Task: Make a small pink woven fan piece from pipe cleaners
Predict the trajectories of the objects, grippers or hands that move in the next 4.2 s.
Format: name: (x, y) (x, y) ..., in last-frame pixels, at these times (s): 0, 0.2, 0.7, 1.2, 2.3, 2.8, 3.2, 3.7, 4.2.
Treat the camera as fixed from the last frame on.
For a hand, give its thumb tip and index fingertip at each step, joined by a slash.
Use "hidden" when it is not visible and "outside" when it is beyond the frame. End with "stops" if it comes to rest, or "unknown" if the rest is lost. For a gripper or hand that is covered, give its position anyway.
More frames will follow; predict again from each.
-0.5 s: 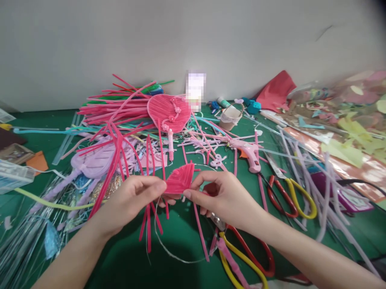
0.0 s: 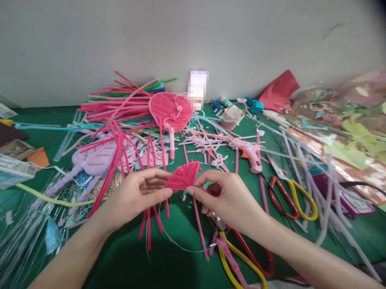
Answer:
pink woven fan piece with wire hoop and handle: (183, 177) (184, 178) (185, 177) (186, 177) (178, 181) (177, 180) (176, 182) stops
left hand: (178, 191)/(177, 183) (178, 186)/(173, 190) (176, 189)/(170, 193) (175, 188)/(168, 192) (185, 196)/(182, 184) (186, 193)/(179, 173) (187, 192)/(182, 172) (186, 190)/(184, 168) (184, 193)/(183, 172)
right hand: (186, 188)/(194, 197) (187, 188)/(194, 196) (187, 187)/(196, 194) (186, 187)/(196, 194) (187, 192)/(187, 199) (191, 190)/(191, 197) (191, 189)/(191, 196) (199, 177)/(199, 181) (192, 161)/(189, 165)

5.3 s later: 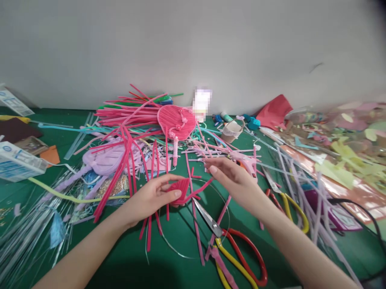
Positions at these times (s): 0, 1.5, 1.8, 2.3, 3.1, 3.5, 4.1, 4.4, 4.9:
pink woven fan piece with wire hoop and handle: (179, 191) (194, 128) (206, 126) (205, 111) (249, 161) (250, 170) (224, 115) (190, 116) (180, 155)
left hand: (185, 190)/(186, 181) (154, 159)/(185, 163) (199, 187)/(194, 182) (177, 172)/(173, 170) (182, 188)/(176, 187) (184, 190)/(178, 189) (187, 181)/(176, 177) (202, 190)/(186, 182) (156, 174)/(166, 171)
right hand: (210, 166)/(205, 162) (217, 140)/(212, 148) (230, 135)/(216, 144) (225, 154)/(217, 151) (253, 162)/(251, 148) (271, 160)/(267, 160) (285, 140)/(251, 136) (217, 156)/(207, 153) (223, 166)/(204, 177)

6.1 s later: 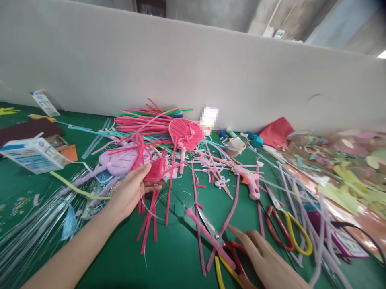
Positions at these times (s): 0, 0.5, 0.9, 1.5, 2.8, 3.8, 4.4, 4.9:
pink woven fan piece with wire hoop and handle: (156, 169) (147, 168) (154, 169) (160, 174) (161, 174) (155, 172) (154, 170) (167, 177)
scissors with one red and one yellow handle: (221, 243) (252, 251) (232, 239) (196, 219) (192, 213) (252, 205) (215, 198) (215, 201)
left hand: (152, 166)/(156, 168) (145, 165)/(150, 164) (151, 165)/(153, 166) (166, 182)/(165, 168) (168, 184)/(165, 166) (165, 179)/(160, 159) (160, 180)/(157, 157) (169, 183)/(170, 166)
right hand: (246, 264)/(227, 231) (250, 280)/(234, 240) unknown

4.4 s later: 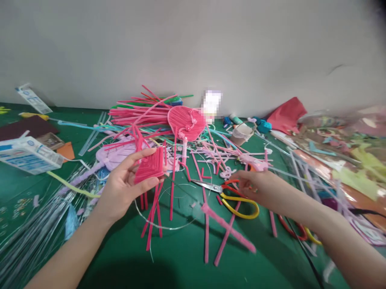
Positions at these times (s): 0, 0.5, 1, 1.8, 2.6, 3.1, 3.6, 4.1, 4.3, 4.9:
pink woven fan piece with wire hoop and handle: (151, 166) (166, 173) (171, 175) (176, 178) (177, 179) (176, 180) (177, 180) (176, 180) (176, 178) (171, 176)
pink hot glue gun: (256, 164) (258, 165) (278, 157) (231, 178) (229, 178) (228, 178) (228, 178) (230, 179) (241, 181) (269, 170)
left hand: (159, 176)/(154, 151) (169, 179)/(169, 160) (174, 182)/(174, 163) (180, 194)/(177, 163) (182, 196)/(178, 163) (184, 196)/(179, 163) (183, 197)/(179, 163) (183, 196)/(178, 163) (182, 194)/(178, 163) (178, 187)/(175, 161)
right hand: (242, 188)/(228, 182) (254, 170)/(267, 181) (269, 165)/(278, 162) (231, 186)/(243, 202) (229, 187)/(236, 197) (228, 186)/(242, 203) (228, 186)/(245, 205) (229, 186)/(245, 204) (238, 189)/(260, 210) (258, 175)/(281, 189)

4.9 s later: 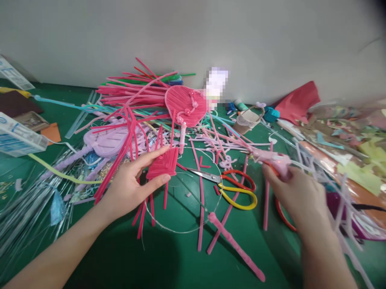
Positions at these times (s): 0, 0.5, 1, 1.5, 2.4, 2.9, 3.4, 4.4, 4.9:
pink woven fan piece with wire hoop and handle: (164, 164) (172, 172) (173, 174) (173, 174) (172, 177) (171, 178) (198, 150) (173, 164) (168, 166)
pink hot glue gun: (274, 161) (264, 169) stops
left hand: (171, 176)/(170, 147) (177, 186)/(177, 155) (176, 188)/(179, 157) (176, 188)/(180, 157) (178, 188)/(181, 165) (177, 188)/(180, 167) (146, 151)/(148, 140) (176, 169)/(171, 171) (177, 174)/(173, 170)
right hand: (261, 166)/(285, 181) (226, 169)/(220, 164) (211, 187)/(207, 182) (193, 196)/(187, 192) (205, 193)/(199, 198) (199, 204)/(193, 204) (220, 181)/(215, 176) (199, 188)/(194, 186) (264, 168)/(277, 175)

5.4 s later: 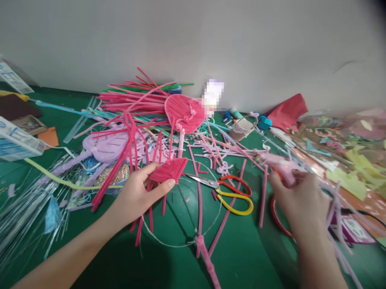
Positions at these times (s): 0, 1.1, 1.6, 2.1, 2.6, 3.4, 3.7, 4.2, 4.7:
pink hot glue gun: (280, 165) (212, 177) stops
right hand: (272, 171)/(285, 174) (223, 188)/(242, 208) (225, 189)/(244, 210) stops

